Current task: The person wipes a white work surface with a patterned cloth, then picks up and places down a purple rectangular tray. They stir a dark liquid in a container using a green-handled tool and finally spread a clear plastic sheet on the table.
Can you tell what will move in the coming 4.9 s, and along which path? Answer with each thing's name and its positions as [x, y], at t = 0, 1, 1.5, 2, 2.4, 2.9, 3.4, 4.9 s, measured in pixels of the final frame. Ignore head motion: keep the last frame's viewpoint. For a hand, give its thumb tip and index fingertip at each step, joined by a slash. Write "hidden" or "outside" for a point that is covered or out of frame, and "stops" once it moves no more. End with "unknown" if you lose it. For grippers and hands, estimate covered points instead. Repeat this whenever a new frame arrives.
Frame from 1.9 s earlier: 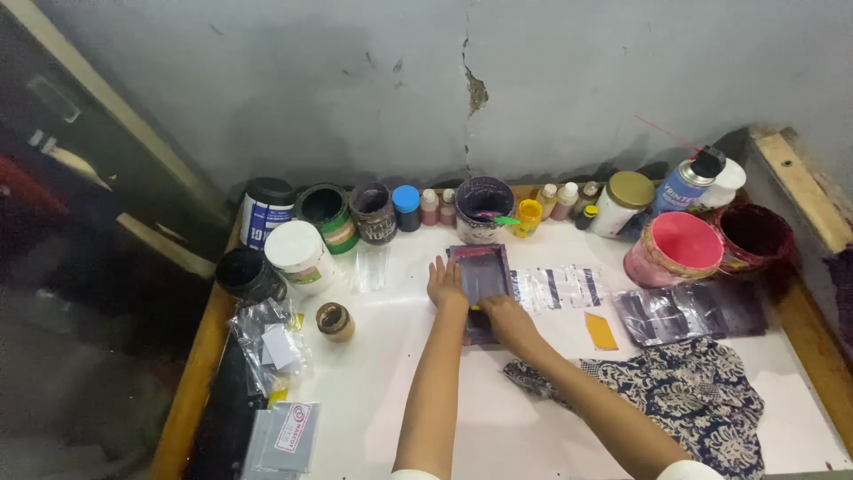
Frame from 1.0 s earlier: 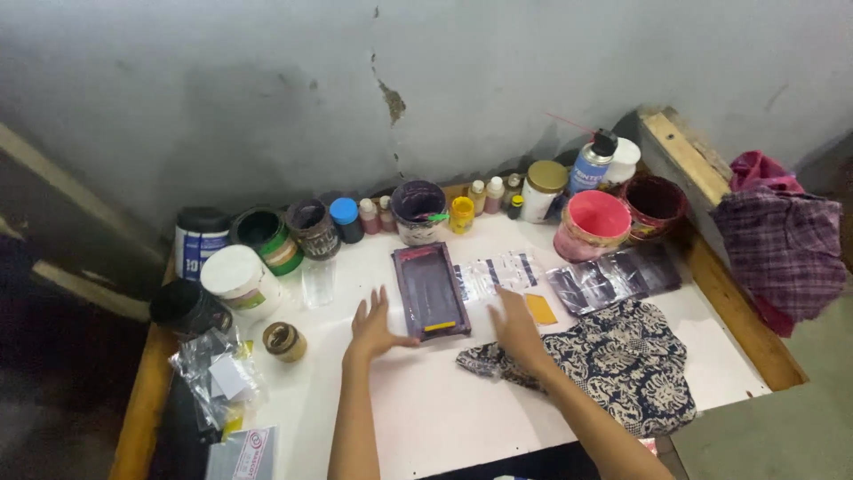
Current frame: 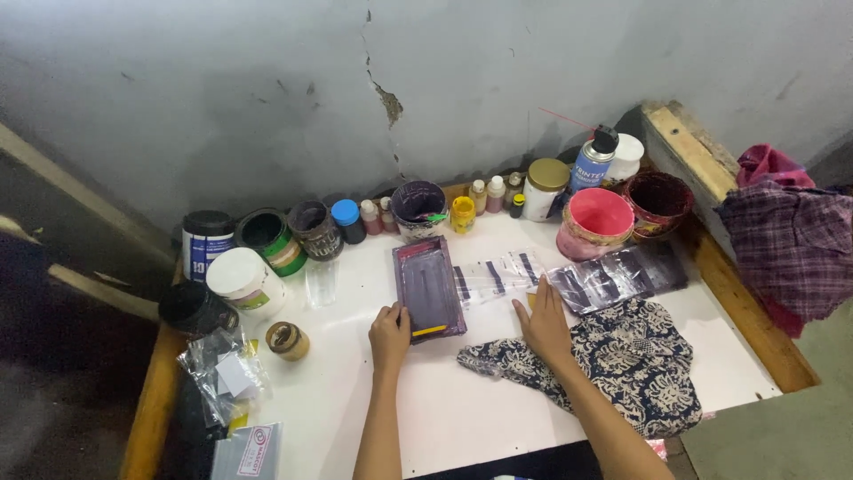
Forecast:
purple rectangular tray (screen frame): [428, 288] [331, 341] [313, 358] [316, 344] stops
yellow squeegee: [428, 329] [361, 387] [347, 399] [346, 402] [346, 402] [346, 402] [346, 402] hidden
clear plastic sheet with dark stripes: [497, 276] [497, 276] [497, 276] [478, 283] [481, 282] [488, 274] [604, 278] [620, 275]
left hand: [402, 310]/[398, 306] [320, 381]/[311, 374] [303, 391]/[263, 394] [413, 291]/[407, 281] [421, 288]/[419, 285] [422, 282]/[423, 280] [528, 282]/[520, 268] [555, 295]/[542, 284]
right hand: [514, 302]/[542, 279] [382, 384]/[376, 351] [413, 352]/[410, 323] [543, 254]/[536, 248] [539, 255]/[533, 254] [556, 264]/[552, 254] [676, 256]/[683, 236] [699, 270]/[704, 243]

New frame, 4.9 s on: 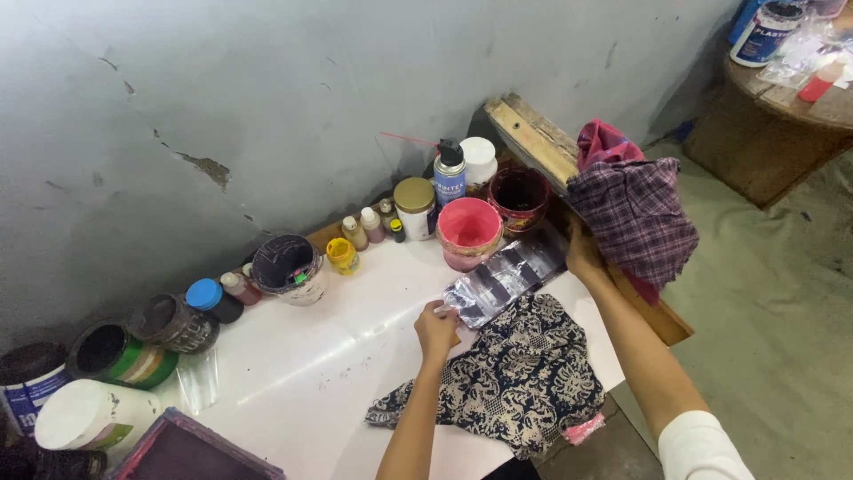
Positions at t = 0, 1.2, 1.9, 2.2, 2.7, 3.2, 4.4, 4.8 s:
black and white patterned cloth: [513, 376] [513, 376] [513, 376] [513, 376] [513, 376] [513, 376] [509, 381] [444, 414]
left hand: [455, 313]/[442, 304] [454, 313]/[439, 303] [454, 314]/[439, 302] [462, 313]/[445, 299] [462, 310]/[443, 298] [467, 310]/[448, 298] [490, 398]/[482, 376] [427, 435]/[413, 435]
right hand: [575, 249]/[574, 222] [566, 249]/[568, 219] [564, 247]/[566, 227] [562, 231]/[571, 215] [578, 239]/[579, 213] [575, 242]/[573, 220] [532, 359]/[547, 327] [442, 398]/[456, 353]

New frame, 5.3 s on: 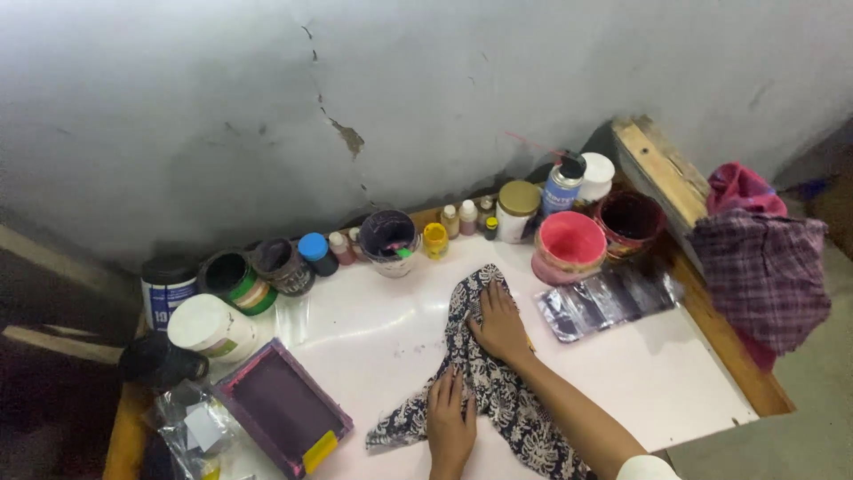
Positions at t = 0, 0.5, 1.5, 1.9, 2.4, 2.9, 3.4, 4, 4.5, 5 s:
black and white patterned cloth: [486, 376] [481, 368] [478, 367] [475, 424] [442, 402] [456, 404] [470, 390] [477, 404] stops
left hand: [472, 396]/[460, 372] [474, 386]/[462, 361] [461, 387]/[462, 375] [435, 423]/[434, 424] [410, 418]/[412, 406] [406, 415]/[407, 403] [407, 414]/[407, 403] [410, 412]/[407, 401] [418, 412]/[418, 403] [426, 408]/[422, 408]
right hand: [468, 318]/[483, 288] [464, 307]/[481, 282] [455, 317]/[464, 297] [438, 421]/[433, 388] [383, 378]/[380, 351] [411, 359]/[407, 331] [447, 336]/[457, 310] [433, 378]/[448, 343] [432, 378]/[447, 343] [432, 382]/[443, 353]

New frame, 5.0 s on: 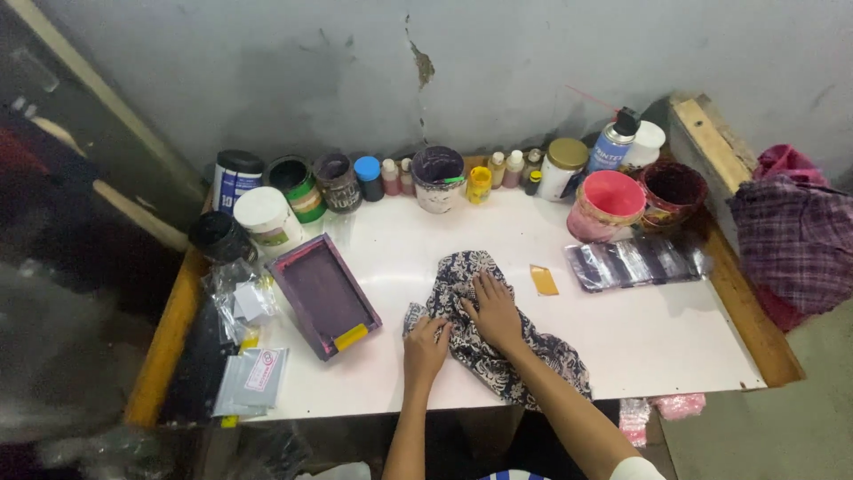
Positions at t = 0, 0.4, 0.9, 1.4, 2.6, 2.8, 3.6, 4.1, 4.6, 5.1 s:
black and white patterned cloth: [493, 332] [492, 334] [490, 342] [478, 334] [461, 306] [459, 294] [457, 283] [499, 287] [498, 285] [497, 298]
left hand: [450, 323]/[446, 323] [452, 321]/[445, 330] [448, 326]/[441, 333] [443, 326]/[440, 329] [444, 314]/[435, 309] [442, 311]/[429, 299] [439, 312]/[421, 299] [451, 317]/[437, 300] [454, 317]/[445, 300] [456, 318]/[446, 302]
right hand: [460, 300]/[473, 281] [468, 297]/[473, 281] [478, 303]/[468, 293] [447, 293]/[445, 279] [414, 276]/[412, 256] [418, 253]/[420, 238] [393, 254]/[393, 241] [501, 241]/[521, 230] [504, 227]/[529, 215] [499, 247]/[526, 232]

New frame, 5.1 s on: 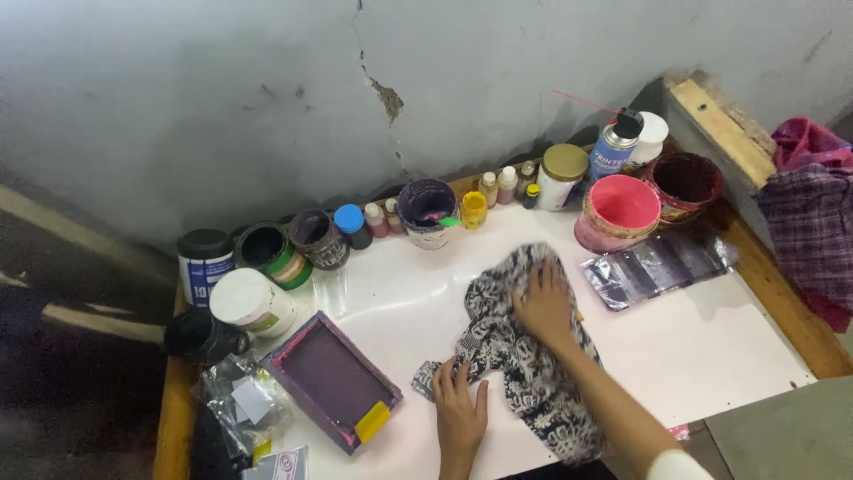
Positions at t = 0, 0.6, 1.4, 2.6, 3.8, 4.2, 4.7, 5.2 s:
black and white patterned cloth: [522, 347] [487, 370] [518, 396] [497, 383] [512, 330] [518, 332] [536, 351] [516, 387]
left hand: [483, 381]/[468, 364] [465, 387]/[469, 400] [462, 382]/[462, 377] [448, 386]/[458, 395] [460, 382]/[453, 375] [464, 381]/[461, 374] [459, 381]/[459, 377] [480, 366]/[456, 342]
right hand: [512, 285]/[536, 260] [425, 340]/[438, 302] [484, 389]/[477, 346] [452, 374]/[446, 341] [491, 279]/[518, 257] [498, 267]/[514, 243] [522, 330]/[536, 299] [516, 311]/[513, 340]

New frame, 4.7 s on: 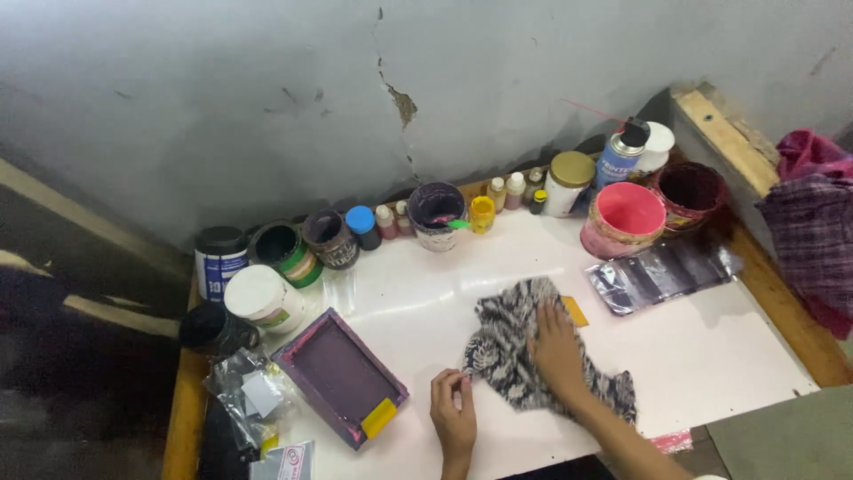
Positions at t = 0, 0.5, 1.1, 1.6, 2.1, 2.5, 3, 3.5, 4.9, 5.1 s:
purple rectangular tray (screen frame): [340, 377] [340, 377] [340, 377] [340, 377] [340, 377] [340, 377] [340, 377] [341, 375] [448, 364] [453, 369]
black and white patterned cloth: [540, 353] [520, 388] [506, 382] [507, 391] [510, 391] [508, 372] [518, 383] [518, 383] [517, 403] [518, 400]
left hand: [463, 381]/[463, 377] [485, 366]/[461, 343] [487, 389]/[460, 341] [491, 373]/[469, 345] [495, 379]/[477, 354] [476, 368]/[468, 344] [387, 366]/[370, 370] [388, 373]/[319, 365] [489, 383]/[427, 346] [494, 386]/[435, 347]
right hand: [526, 333]/[540, 303] [521, 313]/[517, 342] [448, 336]/[453, 317] [445, 346]/[449, 328] [469, 364]/[468, 352] [460, 332]/[458, 314] [487, 360]/[476, 335] [470, 359]/[477, 336] [495, 339]/[488, 335] [494, 327]/[489, 321]

